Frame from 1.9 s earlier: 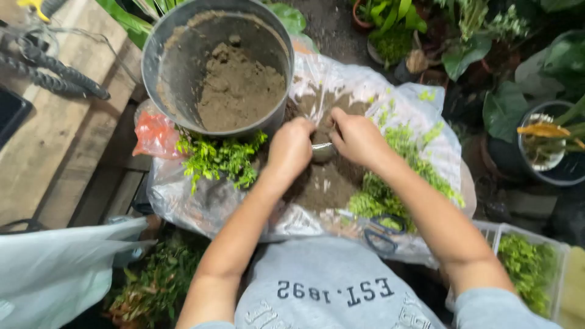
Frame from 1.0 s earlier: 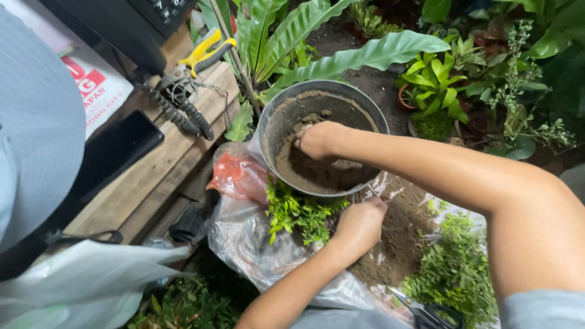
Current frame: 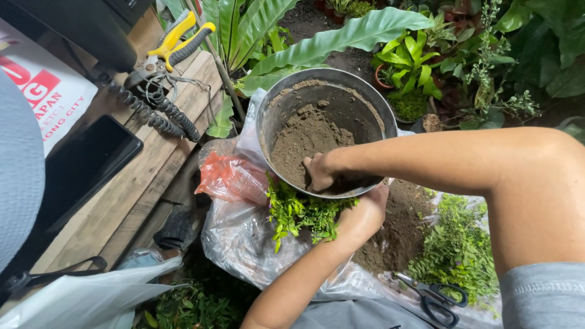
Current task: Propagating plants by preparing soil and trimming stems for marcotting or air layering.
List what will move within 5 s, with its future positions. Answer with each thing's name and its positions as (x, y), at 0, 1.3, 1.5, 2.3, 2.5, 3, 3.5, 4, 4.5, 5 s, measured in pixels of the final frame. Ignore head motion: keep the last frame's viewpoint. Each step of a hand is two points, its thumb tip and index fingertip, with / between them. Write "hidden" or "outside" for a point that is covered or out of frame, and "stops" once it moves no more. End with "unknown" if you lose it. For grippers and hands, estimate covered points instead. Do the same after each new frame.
left hand: (385, 194)/(382, 192) (375, 207)/(386, 193) stops
right hand: (308, 196)/(311, 164) (405, 199)/(394, 200) (409, 195)/(396, 198) (394, 231)/(387, 215) (410, 238)/(400, 221) (395, 233)/(396, 220) (395, 210)/(392, 201) (394, 204)/(392, 199) (399, 208)/(393, 200) (405, 206)/(406, 202)

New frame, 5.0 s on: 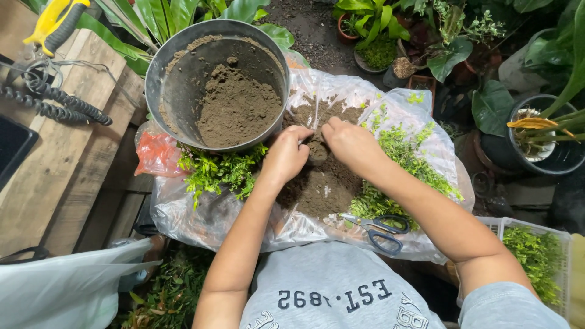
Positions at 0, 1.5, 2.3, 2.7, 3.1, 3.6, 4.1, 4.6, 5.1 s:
small clear plastic bag of soil: (317, 150) (343, 134) (337, 135) (338, 135) (347, 133) (351, 124) (345, 129) (350, 122) (343, 117)
left hand: (302, 146)/(310, 132) (318, 114)/(345, 114) (308, 115)/(337, 112) (303, 111)/(341, 115) (293, 113)/(344, 102) (325, 112)/(349, 110) (318, 110)/(342, 98) (365, 142)/(346, 96) (365, 142)/(342, 99)
right hand: (330, 139)/(331, 134) (360, 118)/(364, 116) (355, 124)/(354, 120) (359, 126)/(361, 124) (364, 119)/(367, 115) (369, 114)/(376, 111) (357, 124)/(362, 114) (365, 110)/(371, 105) (381, 115)/(391, 113)

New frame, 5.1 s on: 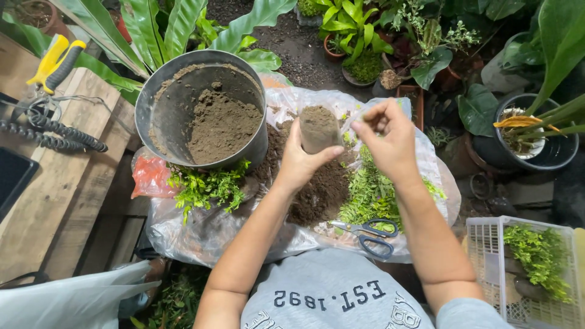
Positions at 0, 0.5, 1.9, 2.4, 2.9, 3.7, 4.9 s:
small clear plastic bag of soil: (319, 130) (316, 126) (326, 141) (306, 129) (304, 135) (298, 131) (303, 163)
left hand: (341, 151)/(318, 113) (326, 133)/(310, 98) (339, 173)/(314, 106) (325, 142)/(307, 104) (321, 146)/(306, 114) (322, 146)/(298, 103) (304, 182)/(301, 145)
right hand: (354, 124)/(363, 121) (354, 146)/(356, 141) (354, 145)/(336, 129) (348, 156)/(353, 142) (345, 149)/(349, 144) (326, 177)/(335, 152) (314, 178)/(308, 150)

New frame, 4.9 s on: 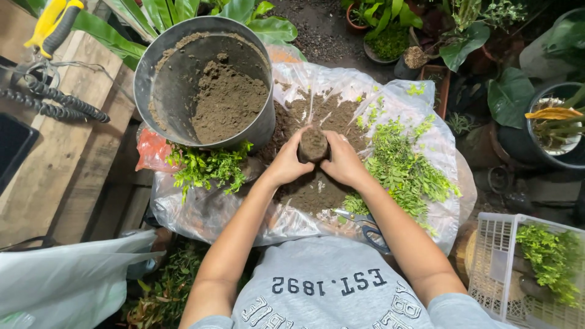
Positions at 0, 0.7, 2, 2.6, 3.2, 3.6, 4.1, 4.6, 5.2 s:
left hand: (312, 166)/(312, 126) (309, 164)/(312, 121) (308, 160)/(310, 127) (306, 159)/(302, 129) (308, 170)/(302, 150) (306, 173)/(301, 150) (316, 167)/(308, 130) stops
right hand: (323, 162)/(319, 132) (323, 159)/(322, 129) (320, 159)/(317, 133) (321, 154)/(315, 130) (325, 157)/(320, 121) (313, 162)/(322, 125) (320, 164)/(315, 132) (332, 146)/(322, 121) (339, 104)/(340, 100)

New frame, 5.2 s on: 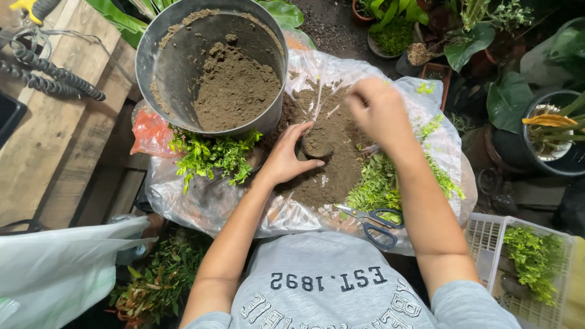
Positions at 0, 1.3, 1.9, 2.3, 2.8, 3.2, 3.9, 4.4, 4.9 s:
left hand: (321, 165)/(312, 122) (288, 144)/(294, 127) (190, 81)/(186, 67) (170, 60)/(162, 50) (168, 57)/(160, 45) (161, 56)/(154, 41) (298, 121)/(297, 100) (285, 91)/(304, 84) (313, 77)/(327, 69)
right hand: (352, 97)/(353, 93) (374, 74)/(372, 60) (233, 100)/(228, 94) (231, 103)/(226, 94) (187, 109)/(190, 110) (171, 79)/(172, 93) (311, 90)/(306, 90) (308, 108)/(304, 98) (310, 116)/(309, 93)

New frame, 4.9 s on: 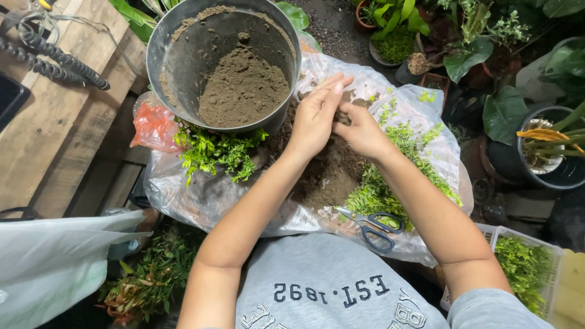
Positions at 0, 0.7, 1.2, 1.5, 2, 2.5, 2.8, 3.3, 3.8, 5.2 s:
left hand: (339, 86)/(350, 78) (322, 151)/(316, 146) (318, 165)/(315, 155) (318, 161)/(311, 150) (318, 165)/(318, 156) (320, 164)/(305, 124) (319, 164)/(314, 121) (322, 164)/(319, 127) (298, 174)/(296, 145) (306, 145)/(310, 123)
right hand: (328, 124)/(327, 100) (336, 136)/(329, 128) (342, 150)/(334, 136) (341, 151)/(328, 132) (343, 147)/(339, 140) (328, 154)/(314, 137) (342, 149)/(337, 124) (335, 155)/(323, 126) (348, 179)/(339, 151) (334, 139)/(325, 125)

